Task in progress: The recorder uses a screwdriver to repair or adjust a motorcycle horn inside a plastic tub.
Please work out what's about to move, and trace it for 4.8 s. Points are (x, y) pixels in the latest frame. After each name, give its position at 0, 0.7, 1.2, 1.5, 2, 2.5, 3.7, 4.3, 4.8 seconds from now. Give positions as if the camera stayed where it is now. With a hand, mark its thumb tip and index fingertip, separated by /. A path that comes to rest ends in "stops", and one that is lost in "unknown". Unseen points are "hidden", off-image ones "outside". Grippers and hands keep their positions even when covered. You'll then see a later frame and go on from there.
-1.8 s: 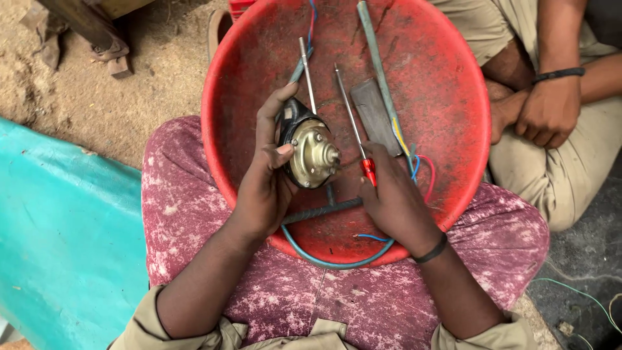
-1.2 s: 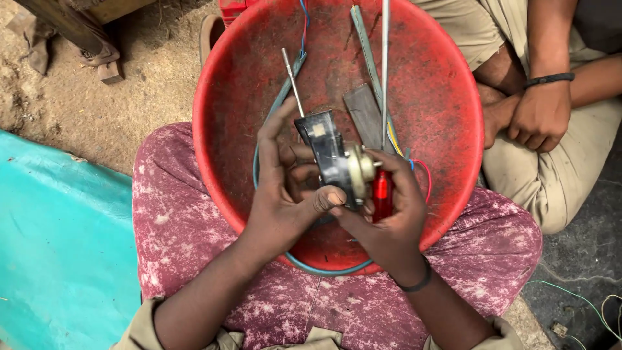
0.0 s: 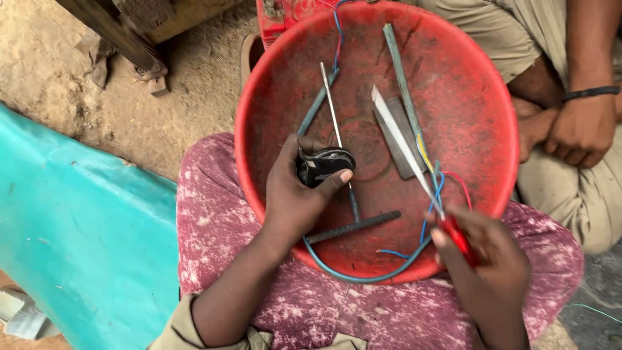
black and brass motorcycle horn: (325, 165) (329, 172) (330, 171) (332, 171) (337, 169) (340, 173) (348, 176) (367, 195) (354, 195)
red-handled screwdriver: (426, 185) (400, 248) (400, 238) (404, 236) (401, 227) (402, 249) (466, 189) (445, 144) (419, 149)
left hand: (348, 174)/(322, 155) (341, 178)/(331, 161) (341, 177)/(329, 156) (343, 179)/(329, 158) (345, 177)/(332, 154) (349, 182)/(340, 159) (345, 177)/(336, 151) (367, 214)/(368, 159) (371, 202)/(360, 177)
right hand: (438, 237)/(452, 210) (424, 296)/(431, 271) (430, 289)/(434, 261) (452, 302)/(438, 264) (437, 290)/(433, 261) (438, 312)/(426, 290) (410, 259)/(438, 228) (395, 207)/(420, 182) (387, 213)/(410, 184)

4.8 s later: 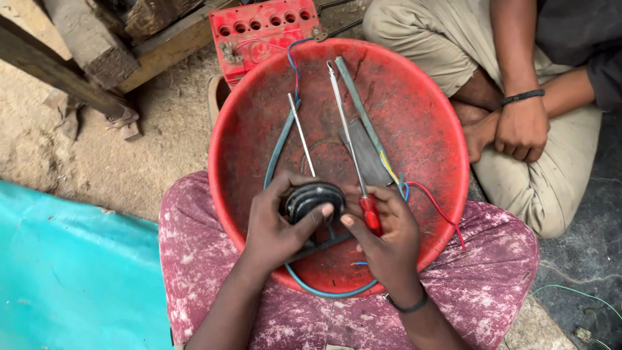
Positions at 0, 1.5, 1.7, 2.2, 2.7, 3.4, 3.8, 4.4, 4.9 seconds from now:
black and brass motorcycle horn: (313, 204) (298, 188) (299, 188) (301, 194) (303, 195) (297, 185) (305, 191) stops
red-handled screwdriver: (353, 156) (366, 242) (369, 243) (372, 244) (384, 249) (377, 253) (372, 253) (370, 258) (373, 253)
left hand: (329, 208)/(317, 187) (309, 189)/(296, 178) (308, 193)/(299, 180) (308, 198)/(298, 184) (307, 200)/(299, 178) (304, 192)/(296, 160) (322, 193)/(302, 178) (316, 191)/(307, 180) (320, 192)/(312, 174)
right hand: (347, 216)/(364, 187) (393, 287)/(392, 257) (407, 296)/(397, 263) (408, 292)/(400, 263) (426, 273)/(402, 259) (402, 298)/(399, 268) (398, 300)/(395, 273) (399, 305)/(394, 279) (406, 301)/(403, 274)

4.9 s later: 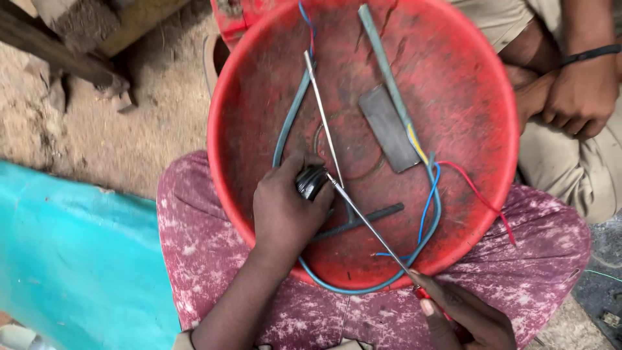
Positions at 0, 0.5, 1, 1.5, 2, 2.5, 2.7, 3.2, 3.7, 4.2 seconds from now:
black and brass motorcycle horn: (311, 182) (313, 186) (312, 182) (297, 169) (314, 179) stops
left hand: (328, 185)/(317, 163) (328, 190)/(316, 174) (327, 190)/(316, 171) (316, 168)/(298, 152) (327, 193)/(308, 165) (328, 190)/(309, 169) (331, 191)/(307, 169) (332, 190)/(306, 170) (329, 190)/(308, 172) (329, 188)/(312, 170)
right hand: (425, 305)/(423, 274) (423, 310)/(411, 279) (423, 302)/(406, 270) (419, 297)/(410, 256) (416, 301)/(415, 270) (413, 295)/(407, 268) (418, 298)/(403, 273) (423, 304)/(398, 275) (418, 298)/(399, 275) (419, 297)/(400, 274)

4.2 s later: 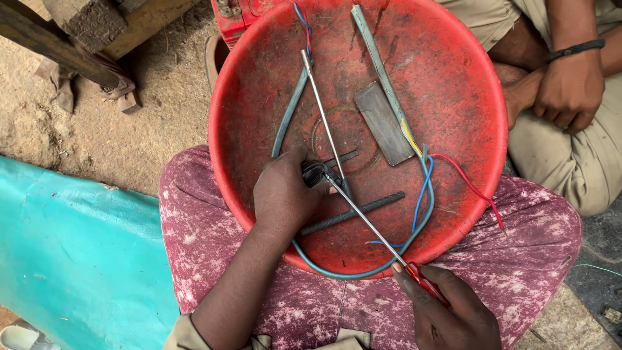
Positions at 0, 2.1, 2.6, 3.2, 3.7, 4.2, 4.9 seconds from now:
black and brass motorcycle horn: (314, 173) (314, 165) (320, 169) (312, 166) (288, 174) (262, 154) (246, 151)
red-handled screwdriver: (385, 242) hidden hidden (423, 194) (360, 184) (376, 187) (370, 204)
left hand: (330, 186)/(313, 168) (335, 173)/(309, 160) (340, 178)/(313, 163) (327, 168)/(312, 153) (251, 135)/(304, 151) (216, 123)/(282, 136) (219, 127)/(272, 133)

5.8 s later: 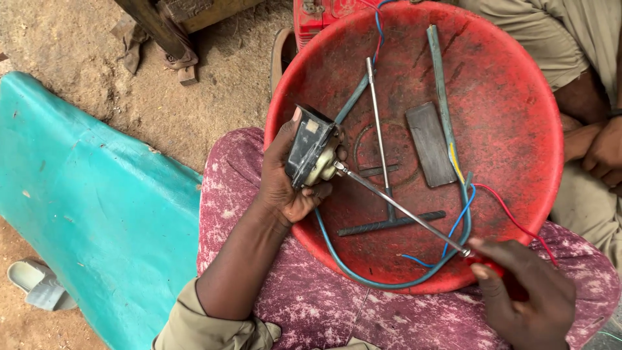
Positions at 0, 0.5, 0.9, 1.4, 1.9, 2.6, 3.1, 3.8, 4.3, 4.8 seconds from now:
black and brass motorcycle horn: (313, 149) (310, 147) (315, 160) (329, 158) (362, 154) (390, 187) (387, 187) (377, 181) (380, 182) (383, 188)
red-handled screwdriver: (428, 227) (423, 232) (437, 207) (408, 236) stops
grey-blue cable with red and blue leads: (389, 286) (389, 286) (389, 286) (389, 286) (378, 281) (386, 289) (384, 291) (385, 293) (387, 303) (389, 305)
left hand: (291, 115)/(339, 133) (284, 108)/(328, 130) (298, 119)/(339, 137) (280, 117)/(349, 156) (341, 147)/(375, 159) (397, 230)/(404, 192) (397, 231)/(403, 190) (389, 219)/(389, 179) (392, 222)/(391, 160) (393, 230)/(397, 166)
right hand: (475, 262)/(484, 243) (478, 265)/(452, 251) (431, 265)/(437, 228) (454, 279)/(443, 247) (413, 274)/(415, 260) (408, 238)/(418, 233) (404, 238)/(408, 228) (526, 273)/(530, 250) (428, 223)/(426, 214) (417, 229)/(419, 228)

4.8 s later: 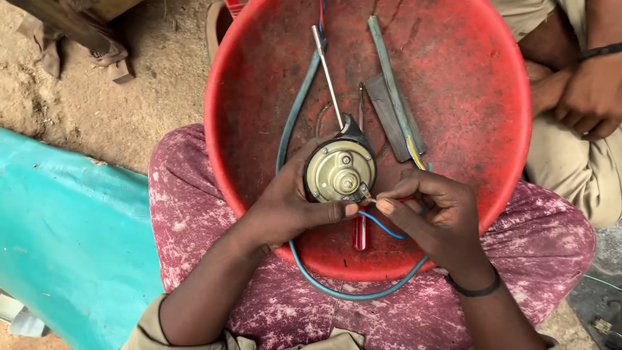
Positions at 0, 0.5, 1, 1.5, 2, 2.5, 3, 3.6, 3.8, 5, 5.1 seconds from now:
left hand: (355, 213)/(353, 141) (355, 215)/(354, 145) (354, 217)/(354, 144) (354, 218)/(353, 149) (355, 219)/(356, 151) (354, 220)/(357, 151) (355, 221)/(356, 151) stops
right hand: (383, 205)/(385, 204) (372, 209)/(376, 205) (375, 205)/(384, 210) (379, 205)/(384, 209) (373, 206)/(380, 209) (375, 205)/(378, 211) (381, 204)/(380, 207) (383, 205)/(381, 207) (381, 203)/(379, 207) (433, 195)/(424, 197) (448, 191)/(440, 190)

